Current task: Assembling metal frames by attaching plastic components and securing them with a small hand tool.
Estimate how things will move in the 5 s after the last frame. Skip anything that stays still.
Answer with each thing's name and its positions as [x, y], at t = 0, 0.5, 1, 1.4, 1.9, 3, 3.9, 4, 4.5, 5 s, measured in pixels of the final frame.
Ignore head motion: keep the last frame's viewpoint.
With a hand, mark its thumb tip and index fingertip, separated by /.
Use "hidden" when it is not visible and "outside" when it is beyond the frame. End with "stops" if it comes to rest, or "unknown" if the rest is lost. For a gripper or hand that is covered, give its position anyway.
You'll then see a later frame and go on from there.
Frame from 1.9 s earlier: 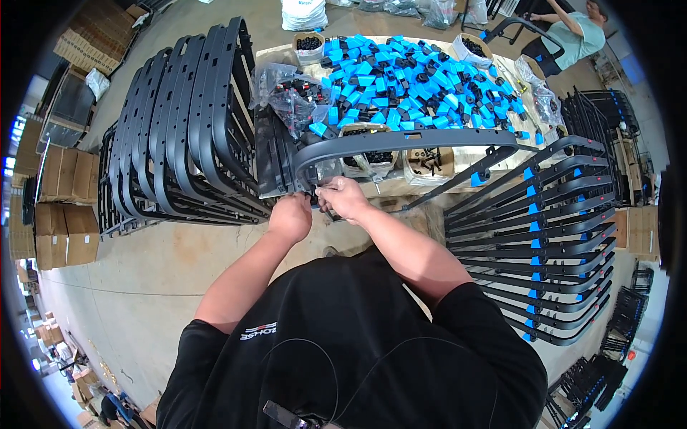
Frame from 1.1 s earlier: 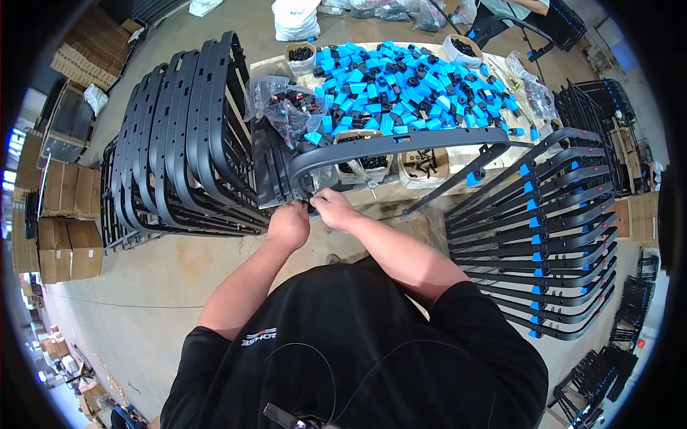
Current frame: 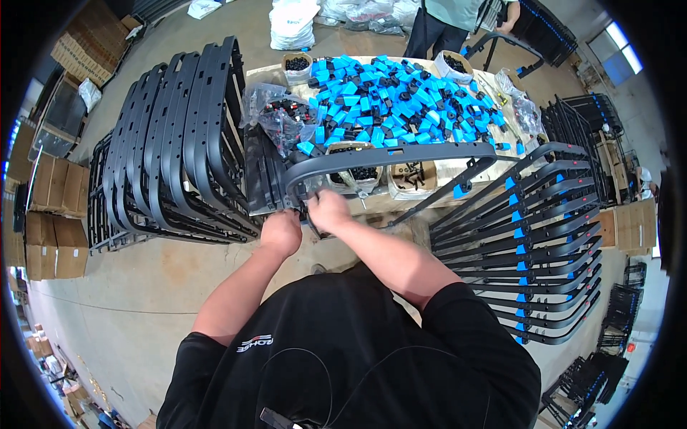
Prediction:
silver ratchet wrench: hidden [352, 147] [330, 245] [343, 229] [358, 235] [313, 216] [303, 244] [311, 257] [299, 250] [303, 252]
yellow and black T-handle hex key: hidden hidden [313, 233] [273, 222] [272, 220] [279, 215] [272, 218] [273, 217] [268, 218] [275, 215]
left hand: [296, 216]/[291, 221] [296, 216]/[291, 221] [312, 238]/[307, 222] [275, 228]/[273, 221] [278, 211]/[277, 212] [279, 206]/[285, 208] [282, 209]/[282, 215] stops
right hand: [311, 193]/[315, 196] [355, 173]/[360, 160] [332, 257]/[327, 240] [342, 244]/[337, 236] [353, 248]/[353, 249] [313, 234]/[320, 225] [297, 228]/[295, 233] [307, 230]/[307, 231] [296, 230]/[296, 233] [305, 235]/[310, 237]

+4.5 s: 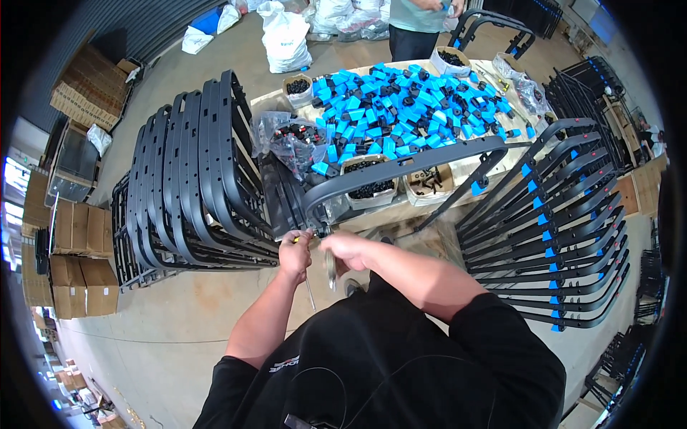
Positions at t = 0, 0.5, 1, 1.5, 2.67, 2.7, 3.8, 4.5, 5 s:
silver ratchet wrench: [331, 268] [335, 269] [339, 271] hidden [339, 249] [339, 250] [339, 244] [414, 258] [455, 201]
yellow and black T-handle hex key: [297, 239] [304, 236] [298, 239] [306, 236] [303, 238] [301, 237] [301, 241] [378, 231] [475, 206]
left hand: [309, 229]/[309, 235] [314, 227]/[312, 234] [310, 230]/[307, 235] [316, 230]/[315, 235] [314, 229]/[310, 234] [315, 228]/[311, 232] [319, 245]/[316, 251] [374, 247]/[377, 246] [467, 211]/[466, 211]
right hand: [326, 248]/[326, 251] [336, 253]/[341, 254] [327, 254]/[326, 260] [338, 256]/[344, 251] [328, 274]/[334, 267] [329, 274]/[336, 267] [338, 256]/[343, 250] [397, 239]/[394, 240] [472, 212]/[460, 204]

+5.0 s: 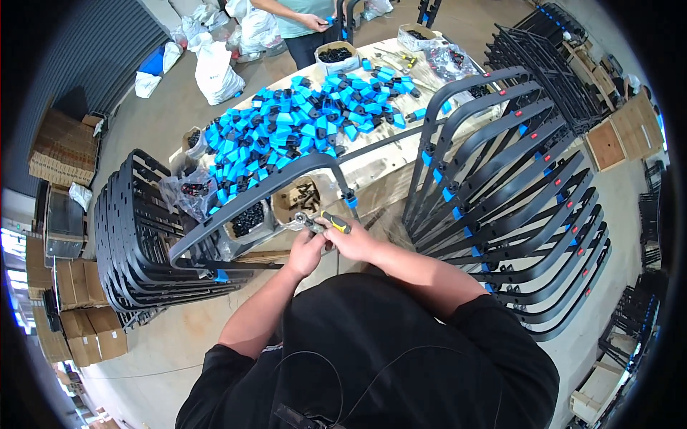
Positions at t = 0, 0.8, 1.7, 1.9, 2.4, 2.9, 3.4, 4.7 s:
silver ratchet wrench: [310, 224] [340, 229] [336, 204] [348, 221] [347, 225] [364, 237] [351, 219] [362, 234]
yellow and black T-handle hex key: [335, 223] [364, 187] [367, 186] [364, 187] [370, 184] stops
left hand: [325, 232]/[329, 230] [351, 217]/[347, 209] [352, 201]/[361, 208] [360, 228]/[357, 235] [350, 205]/[358, 210] [356, 219]/[357, 223] [361, 229]/[352, 231] [361, 219]/[359, 224]
right hand: [327, 232]/[317, 225] [370, 178]/[367, 185] [372, 174]/[371, 184] [363, 181]/[366, 197] [360, 186]/[370, 188] stops

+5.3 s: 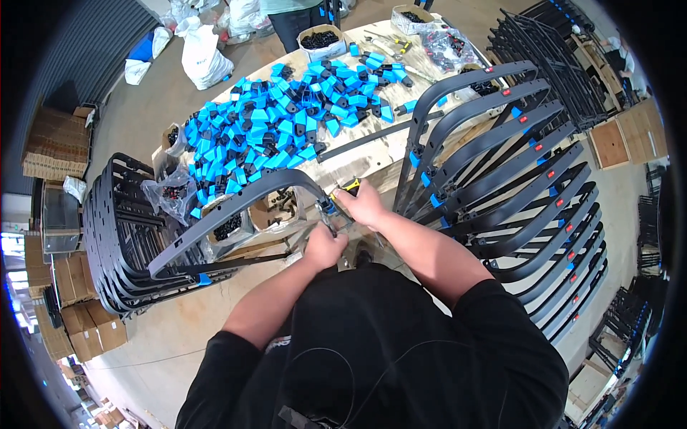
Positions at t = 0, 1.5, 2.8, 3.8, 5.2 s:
dark grey U-shaped metal frame: [230, 204] [230, 204] [230, 204] [241, 213] [242, 215]
silver ratchet wrench: [330, 226] [335, 224] [263, 220] hidden hidden
yellow and black T-handle hex key: [350, 187] [347, 192] [252, 225] hidden hidden
left hand: [342, 232]/[336, 234] [347, 231]/[332, 228] [252, 302]/[257, 302] [213, 266]/[210, 269] [221, 282]/[205, 271]
right hand: [337, 192]/[353, 190] [360, 222]/[370, 213] [278, 208]/[286, 198] [329, 198]/[349, 188] [335, 216]/[345, 189]

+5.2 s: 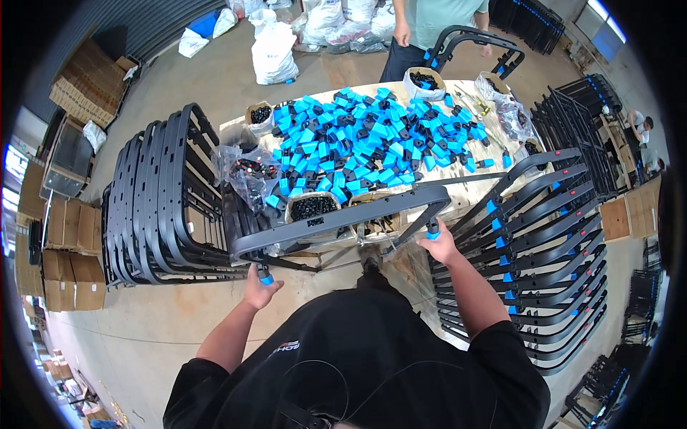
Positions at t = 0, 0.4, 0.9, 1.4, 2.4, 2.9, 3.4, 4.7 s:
dark grey U-shaped metal frame: [341, 218] [345, 226] [344, 228] [325, 223] [336, 217] stops
small red and black plastic insert: hidden hidden hidden hidden hidden [273, 195] [313, 218] [318, 223]
left hand: [279, 282]/[259, 265] [279, 279]/[266, 273] [280, 270]/[272, 267] [275, 280]/[263, 270] [265, 185]/[262, 177] [279, 199]/[279, 189] [314, 228]/[312, 216] [318, 237]/[314, 208]
right hand: [420, 240]/[431, 218] [419, 242]/[423, 224] [425, 234]/[432, 219] [322, 163]/[325, 151] [318, 181]/[322, 176] [319, 177]/[325, 172] [320, 169]/[329, 165] [321, 168]/[330, 167]

